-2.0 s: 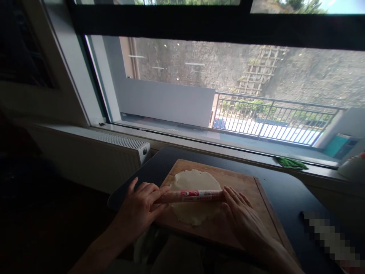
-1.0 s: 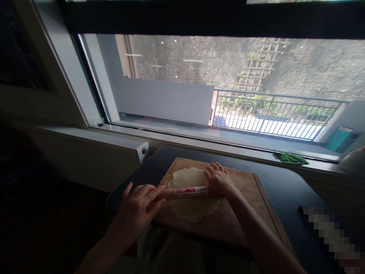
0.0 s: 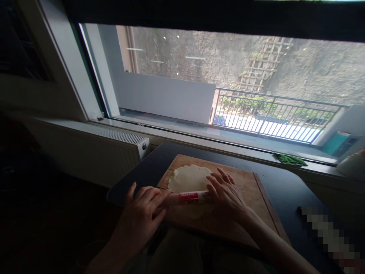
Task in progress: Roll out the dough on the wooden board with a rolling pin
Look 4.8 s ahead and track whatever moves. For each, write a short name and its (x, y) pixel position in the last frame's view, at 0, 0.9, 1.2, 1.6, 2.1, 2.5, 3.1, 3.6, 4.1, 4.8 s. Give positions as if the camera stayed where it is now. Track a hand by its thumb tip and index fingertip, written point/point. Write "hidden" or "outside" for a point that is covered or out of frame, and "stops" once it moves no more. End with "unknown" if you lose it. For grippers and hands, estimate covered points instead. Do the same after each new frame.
wooden rolling pin with red and white label: (187, 198) (181, 185) (181, 187) (178, 183) (184, 190) (177, 184) (180, 188) (187, 191) (189, 193) (195, 192)
left hand: (163, 206)/(171, 191) (163, 202)/(164, 188) (159, 205)/(163, 189) (158, 203)/(160, 188) (160, 210)/(165, 192) (155, 204)/(156, 189) (157, 207)/(158, 191) (161, 202)/(162, 191) (163, 193)/(164, 185) (170, 178)/(171, 174)
right hand: (210, 183)/(206, 176) (199, 161)/(197, 161) (203, 166)/(202, 166) (197, 160)/(199, 161) (210, 167)/(209, 170) (198, 159)/(198, 158) (200, 160)/(201, 157) (218, 175)/(215, 174) (223, 186)/(221, 179) (222, 203)/(219, 190)

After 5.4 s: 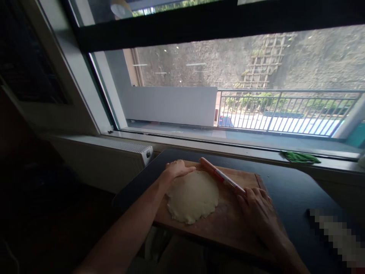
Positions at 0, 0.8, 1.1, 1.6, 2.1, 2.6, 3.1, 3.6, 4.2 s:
wooden rolling pin with red and white label: (228, 181) (219, 174) (179, 175) (183, 182) (182, 178) (182, 179) (180, 182) (179, 191) (179, 195)
right hand: (242, 197)/(243, 196) (233, 189)/(234, 189) (192, 173)/(194, 174) (203, 179)/(202, 176) (195, 163)/(196, 162) (194, 159)/(196, 157) (193, 167)/(195, 163) (201, 191)/(198, 178) (198, 176)/(197, 169)

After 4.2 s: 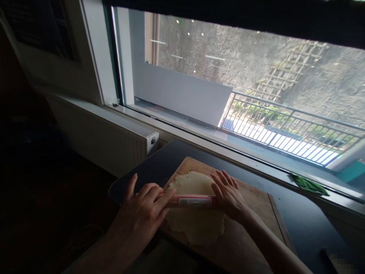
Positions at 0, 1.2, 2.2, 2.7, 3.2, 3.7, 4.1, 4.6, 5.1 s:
wooden rolling pin with red and white label: (191, 201) (194, 201) (243, 192) (249, 195) (238, 185) (182, 181) (184, 189) (186, 195) (183, 194)
left hand: (163, 204)/(177, 191) (164, 202)/(177, 188) (206, 180)/(203, 167) (211, 182)/(204, 177) (187, 177)/(188, 163) (168, 190)/(172, 181) (160, 194)/(170, 182) (162, 197)/(176, 185) (155, 198)/(170, 184)
right hand: (214, 183)/(211, 174) (224, 195)/(220, 186) (257, 213)/(251, 206) (267, 217)/(261, 209) (255, 204)/(247, 196) (201, 159)/(199, 156) (206, 171)/(205, 165) (209, 184)/(204, 176) (208, 181)/(204, 174)

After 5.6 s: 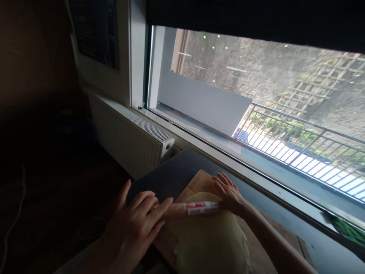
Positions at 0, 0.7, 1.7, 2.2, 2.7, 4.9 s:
wooden rolling pin with red and white label: (191, 209) (193, 218) (208, 221) (212, 225) (210, 231) (208, 196)
left hand: (162, 214)/(174, 200) (161, 218)/(177, 203) (182, 219)/(200, 209) (181, 216)/(200, 206) (181, 212)/(199, 205) (195, 200)/(202, 191)
right hand: (217, 184)/(214, 178) (227, 218)/(222, 198) (240, 197)/(235, 189) (244, 224)/(238, 209) (244, 256)/(241, 226) unknown

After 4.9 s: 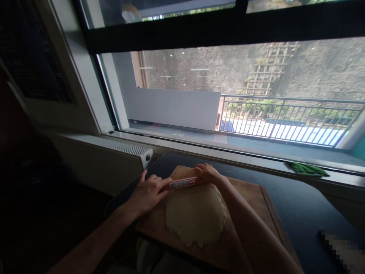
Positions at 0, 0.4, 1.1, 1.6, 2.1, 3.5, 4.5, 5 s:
wooden rolling pin with red and white label: (180, 183) (185, 195) (192, 205) (192, 194) (195, 190) (189, 208) (188, 184) (188, 186)
left hand: (168, 190)/(174, 182) (174, 198)/(185, 188) (188, 199)/(190, 185) (191, 188)/(190, 179) (193, 178)/(190, 171) (185, 210)/(188, 192) (179, 191)/(184, 182) (170, 190)/(177, 182)

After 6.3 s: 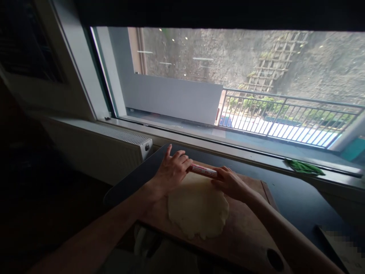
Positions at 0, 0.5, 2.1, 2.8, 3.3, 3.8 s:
wooden rolling pin with red and white label: (201, 170) (238, 178) (183, 185) (189, 193) (185, 181) (187, 182)
left hand: (188, 171)/(193, 165) (206, 182)/(199, 176) (166, 189)/(175, 179) (165, 193)/(177, 183) (163, 186)/(174, 177) (165, 185)/(176, 177)
right hand: (215, 178)/(213, 177) (253, 192)/(252, 189) (203, 180)/(202, 173) (210, 199)/(211, 182) (202, 169)/(205, 164) (205, 169)/(205, 164)

